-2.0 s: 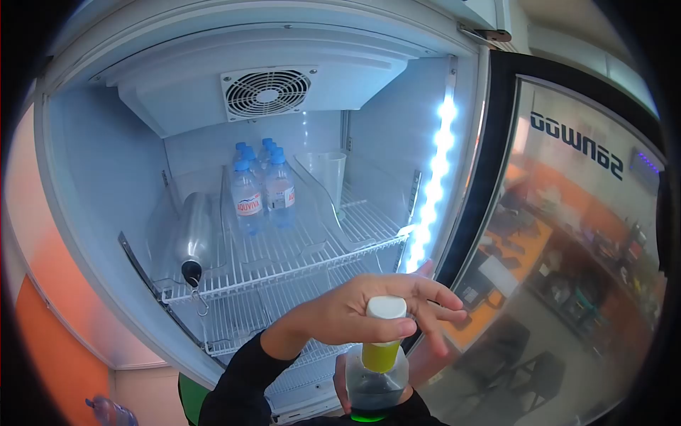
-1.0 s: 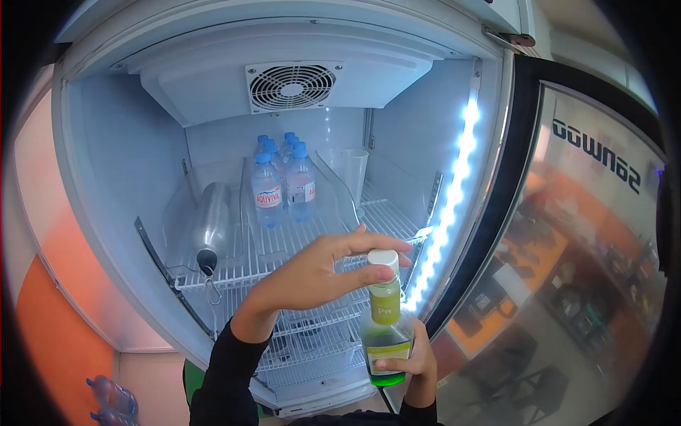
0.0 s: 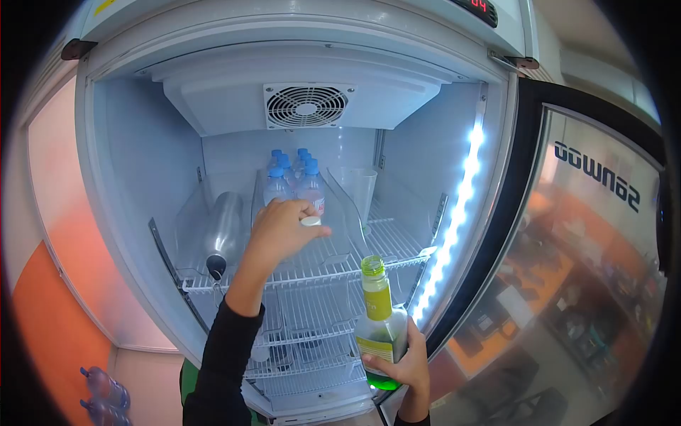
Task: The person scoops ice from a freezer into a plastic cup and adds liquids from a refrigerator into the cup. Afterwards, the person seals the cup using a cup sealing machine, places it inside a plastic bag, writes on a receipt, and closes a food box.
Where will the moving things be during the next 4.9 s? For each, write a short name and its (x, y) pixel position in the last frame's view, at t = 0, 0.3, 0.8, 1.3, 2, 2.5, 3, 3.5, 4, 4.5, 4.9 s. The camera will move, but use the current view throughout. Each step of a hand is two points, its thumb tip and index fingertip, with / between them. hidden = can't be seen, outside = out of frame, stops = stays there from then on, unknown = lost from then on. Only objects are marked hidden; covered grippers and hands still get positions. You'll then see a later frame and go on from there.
green syrup bottle: (380, 332) (393, 334) (427, 342) (473, 366) (422, 419) (419, 414) (428, 408) (435, 407) (440, 407) stops
white bottle cap: (310, 220) (305, 232) (300, 248) stops
clear conical measuring cup: (360, 194) (360, 194) (380, 231) (400, 273) (365, 372) (368, 371) (371, 367) (377, 365) (380, 368) stops
left hand: (328, 233)/(312, 222) (306, 256)/(302, 234) (378, 192)/(346, 155) (419, 313)/(395, 257) (369, 399)/(370, 357) (370, 401)/(379, 360) (374, 392)/(389, 353) (377, 387)/(392, 350) (383, 391)/(399, 354) stops
right hand: (366, 356)/(384, 322) (378, 360)/(399, 324) (406, 363)/(436, 330) (452, 393)/(491, 357) outside/(452, 418) outside/(445, 412) outside/(453, 408) outside/(458, 405) outside/(464, 404) stops

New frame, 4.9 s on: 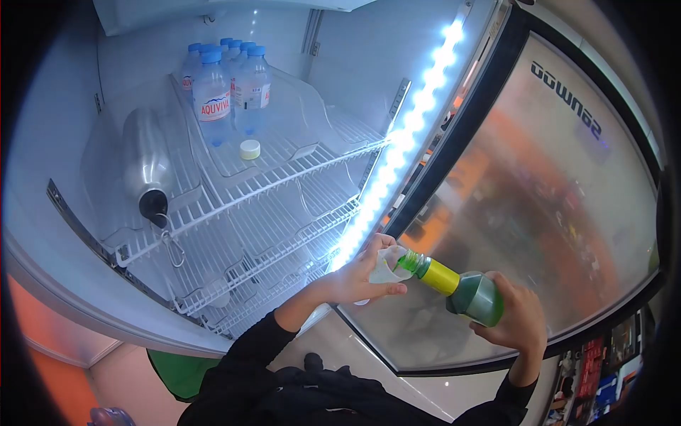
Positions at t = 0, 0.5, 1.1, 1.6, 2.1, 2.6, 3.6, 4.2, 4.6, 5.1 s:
green syrup bottle: (463, 291) (462, 291) (449, 201) (374, 64) (361, 72) (361, 72) (361, 72) (361, 72) (374, 78) (378, 77)
white bottle cap: (250, 149) (250, 149) (250, 149) (250, 149) (250, 149) (250, 149) outside outside outside outside
clear conical measuring cup: (386, 268) (385, 264) (365, 166) (256, 319) (234, 370) (211, 385) (352, 219) (401, 68) (415, 69) (419, 70)
left hand: (404, 292)/(394, 246) (403, 288)/(396, 245) (407, 198)/(359, 119) (295, 356)/(247, 288) (261, 387)/(232, 351) (236, 396)/(208, 372) (370, 245)/(360, 187) (429, 55)/(389, 33) (442, 55)/(412, 33) (447, 62)/(425, 39)
right hand: (479, 324)/(486, 284) (470, 330)/(482, 283) (428, 241)/(445, 180) (350, 67)/(388, 58) (341, 95)/(403, 67) (224, 321)/(238, 287) outside outside outside outside

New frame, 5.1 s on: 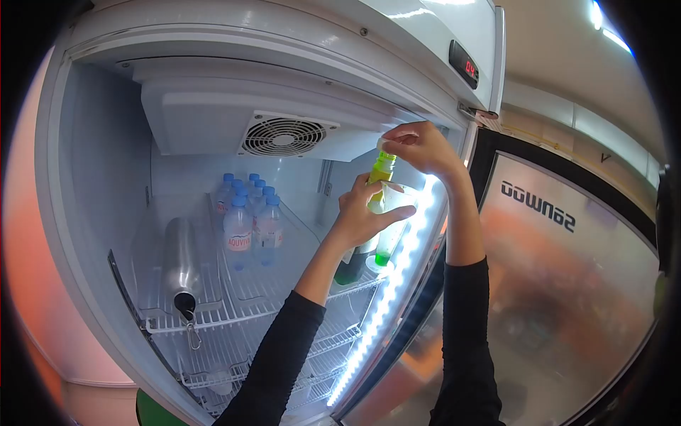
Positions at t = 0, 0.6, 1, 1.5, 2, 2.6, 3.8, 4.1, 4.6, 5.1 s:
clear conical measuring cup: (390, 224) (390, 223) (384, 220) (381, 219) (371, 301) (297, 392) (303, 389) (283, 390) (265, 393) (258, 409)
clear plastic cup with ice: (220, 383) (220, 383) (220, 383) (220, 383) (220, 383) (220, 383) (276, 413) (266, 412) (253, 414) (234, 413)
left hand: (410, 215)/(398, 193) (411, 212)/(398, 190) (405, 208)/(393, 187) (400, 205)/(385, 185) (387, 319)/(363, 278) (241, 404)/(209, 392) (295, 425)/(265, 398) outside/(256, 395) outside/(245, 395) outside/(227, 392)
right hand: (386, 147)/(387, 141) (372, 140)/(407, 151) (371, 141)/(396, 150) (371, 138)/(397, 151) (369, 340)/(392, 307) (288, 407)/(294, 390) (302, 405)/(279, 397) (288, 405)/(266, 393) (272, 409)/(250, 395) (284, 418)/(265, 398)

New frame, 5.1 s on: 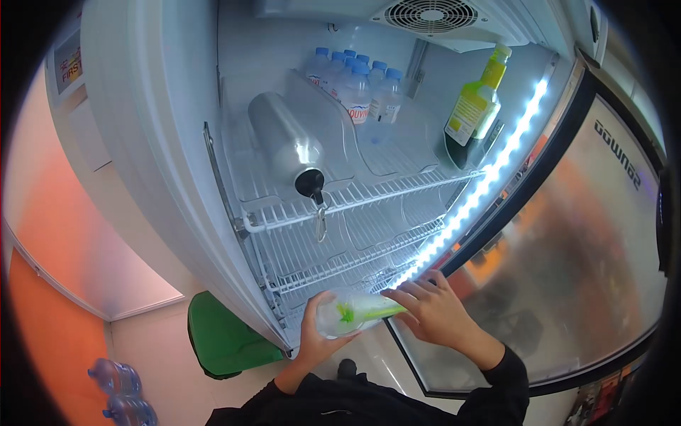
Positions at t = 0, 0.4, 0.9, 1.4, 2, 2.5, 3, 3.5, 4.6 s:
clear conical measuring cup: (372, 309) (353, 267) (301, 227) (296, 230) stops
clear plastic cup with ice: (337, 318) (303, 323) (317, 364) (342, 357) (363, 350) (400, 346) (410, 345) stops
clear measuring jug of tea: hidden hidden hidden hidden (396, 301) (451, 344) (459, 344) (460, 344) (466, 345)
left hand: (359, 332)/(330, 294) (327, 339)/(276, 301) (322, 383)/(291, 339) (344, 346)/(316, 317) (366, 365)/(340, 339) (399, 363)/(387, 335) (412, 362)/(404, 332) stops
right hand: (401, 316)/(385, 294) (352, 288)/(358, 257) (307, 245)/(318, 219) (365, 281)/(361, 282) (407, 314)/(406, 327) (467, 344)/(473, 348) (473, 343)/(482, 348) (472, 342)/(485, 348) (476, 345)/(487, 347)

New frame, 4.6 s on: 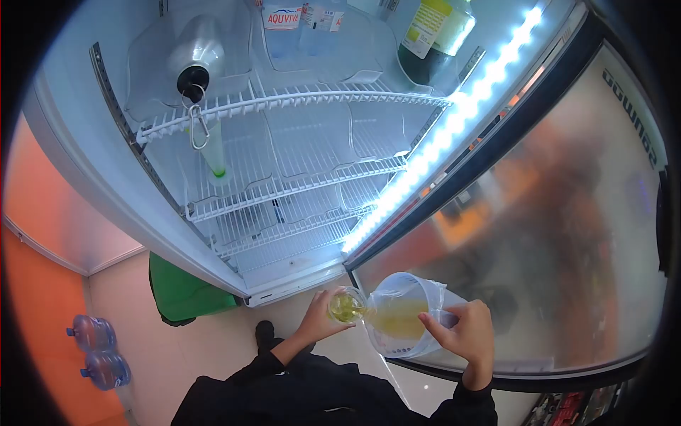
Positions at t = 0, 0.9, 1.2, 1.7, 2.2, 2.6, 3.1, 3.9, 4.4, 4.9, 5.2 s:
clear plastic cup with ice: (345, 306) (316, 294) (284, 299) (279, 319) (291, 337) (252, 418) outside (522, 417) (574, 348) (592, 311) (595, 288)
clear measuring jug of tea: (408, 315) (383, 287) (341, 250) (331, 218) (336, 229) (336, 229) hidden hidden hidden hidden hidden
glass refrigerator door: (532, 240) (532, 240) (532, 240) (532, 240) (532, 240) (566, 303) (400, 219) hidden hidden hidden hidden
left hand: (352, 326)/(344, 287) (331, 307)/(307, 277) (303, 314)/(270, 283) (304, 333)/(263, 302) (307, 362)/(282, 315) outside/(256, 405) outside outside/(529, 407) unknown
right hand: (424, 318)/(440, 323) (416, 280)/(414, 292) (360, 248)/(356, 260) (336, 223)/(330, 229) (502, 409)/(503, 397) (492, 416)/(493, 402) outside outside unknown

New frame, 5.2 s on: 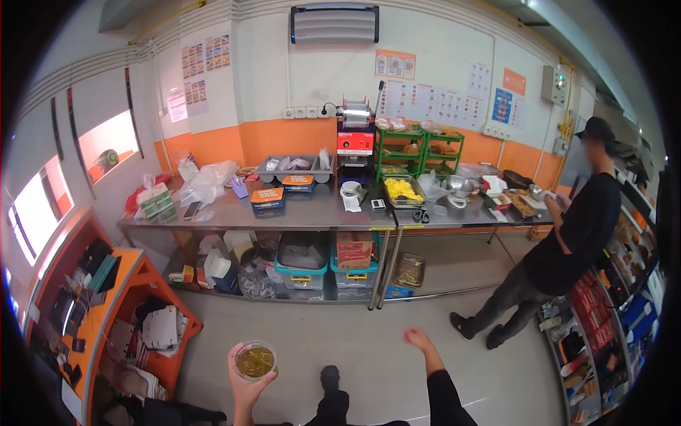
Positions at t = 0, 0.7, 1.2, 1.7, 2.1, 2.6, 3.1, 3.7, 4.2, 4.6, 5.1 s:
clear plastic cup with ice: (255, 361) (319, 191) (342, 171) (347, 151) (354, 144) (358, 151) (357, 160) (358, 157) (367, 157) (367, 157) hidden
small clear packet: (352, 192) (361, 172) (390, 144) hidden hidden hidden hidden hidden hidden hidden hidden
cup sealer sliding metal tray: hidden (354, 163) (354, 163) (354, 163) (358, 168) (359, 170) (360, 171) (357, 178) (355, 172) (355, 166) (352, 162)
left hand: (275, 373)/(242, 344) (328, 198)/(311, 183) (350, 176)/(336, 165) (354, 156)/(342, 144) (358, 147)/(352, 136) (363, 154)/(355, 144) (362, 164)/(354, 155) (361, 162)/(353, 151) (360, 118)/(359, 107) (356, 117)/(354, 105) (360, 133)/(358, 118)
right hand: (405, 334)/(403, 337) (353, 202)/(354, 200) (389, 165)/(389, 164) (361, 160)/(360, 161) (362, 172)/(362, 173) (361, 174)/(363, 176) (362, 176)/(364, 177) (361, 180)/(356, 184) (360, 175)/(354, 182) (358, 168)/(354, 174) (358, 163)/(354, 168)

